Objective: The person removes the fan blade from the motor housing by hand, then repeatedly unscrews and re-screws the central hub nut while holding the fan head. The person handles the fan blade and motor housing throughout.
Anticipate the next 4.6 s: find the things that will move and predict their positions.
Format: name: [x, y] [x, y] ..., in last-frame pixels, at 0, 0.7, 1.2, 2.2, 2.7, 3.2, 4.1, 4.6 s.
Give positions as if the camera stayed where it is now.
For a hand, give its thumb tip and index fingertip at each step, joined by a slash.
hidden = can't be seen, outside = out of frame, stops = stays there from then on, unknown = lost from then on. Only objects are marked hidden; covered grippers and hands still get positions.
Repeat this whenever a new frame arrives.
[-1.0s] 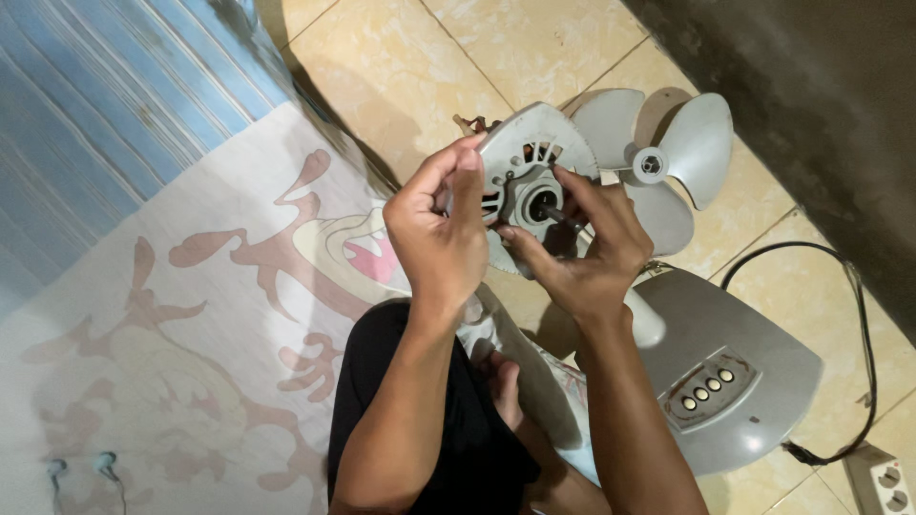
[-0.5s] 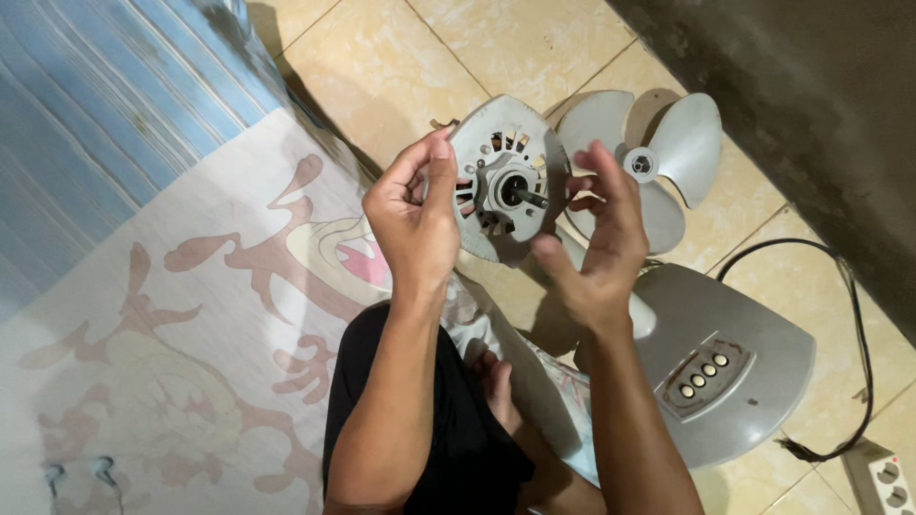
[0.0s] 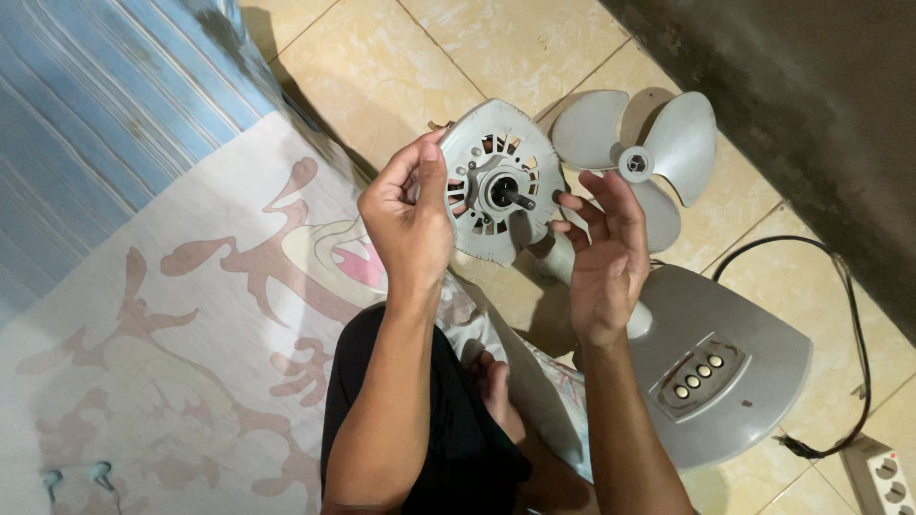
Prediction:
grey fan motor housing on its stand: [498, 186] [491, 183] [493, 175] [521, 179] [523, 184] [523, 186] [530, 175] [524, 175]
grey three-blade fan propeller: [635, 163] [635, 163] [635, 163] [635, 168] [633, 173] [664, 150] [716, 138] [733, 144]
left hand: [434, 145]/[444, 132] [428, 144]/[435, 132] [460, 148]/[443, 126] [489, 166]/[481, 143] [493, 171]/[486, 145] [494, 173]/[486, 149] [499, 164]/[492, 142] [491, 162]/[483, 141]
right hand: [619, 262]/[613, 175] [660, 229]/[656, 174] [633, 188]/[647, 162] [610, 196]/[646, 148] [607, 191]/[642, 151] [640, 173]/[673, 126] [686, 174]/[738, 95] [738, 158]/[728, 139]

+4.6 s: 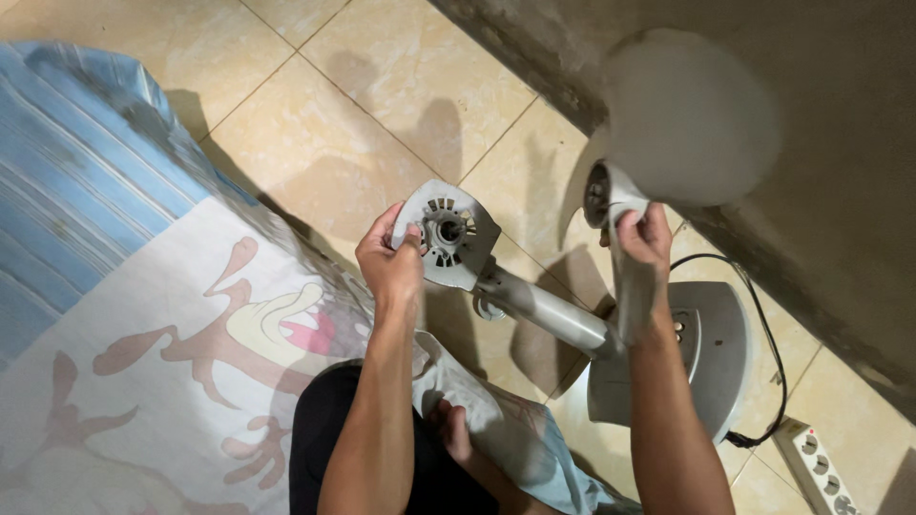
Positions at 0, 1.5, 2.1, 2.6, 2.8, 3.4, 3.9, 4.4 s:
grey fan motor housing on its stand: [448, 233] [436, 228] [439, 229] [442, 231] [443, 230] [439, 248] [459, 269] [459, 268]
grey three-blade fan propeller: [621, 196] [594, 214] [588, 212] [577, 215] [552, 215] [536, 208] [496, 215] [502, 213]
left hand: [415, 225]/[405, 205] [406, 220]/[394, 201] [406, 220]/[395, 202] [408, 220]/[398, 202] [409, 221]/[398, 200] [413, 218]/[404, 198] [426, 226]/[410, 208] [422, 225]/[423, 220]
right hand: [627, 210]/[617, 192] [600, 234]/[575, 226] [615, 239]/[591, 211] [559, 251]/[589, 205] [542, 251]/[579, 188] [523, 247]/[566, 192] [484, 254]/[523, 192] [489, 252]/[530, 192]

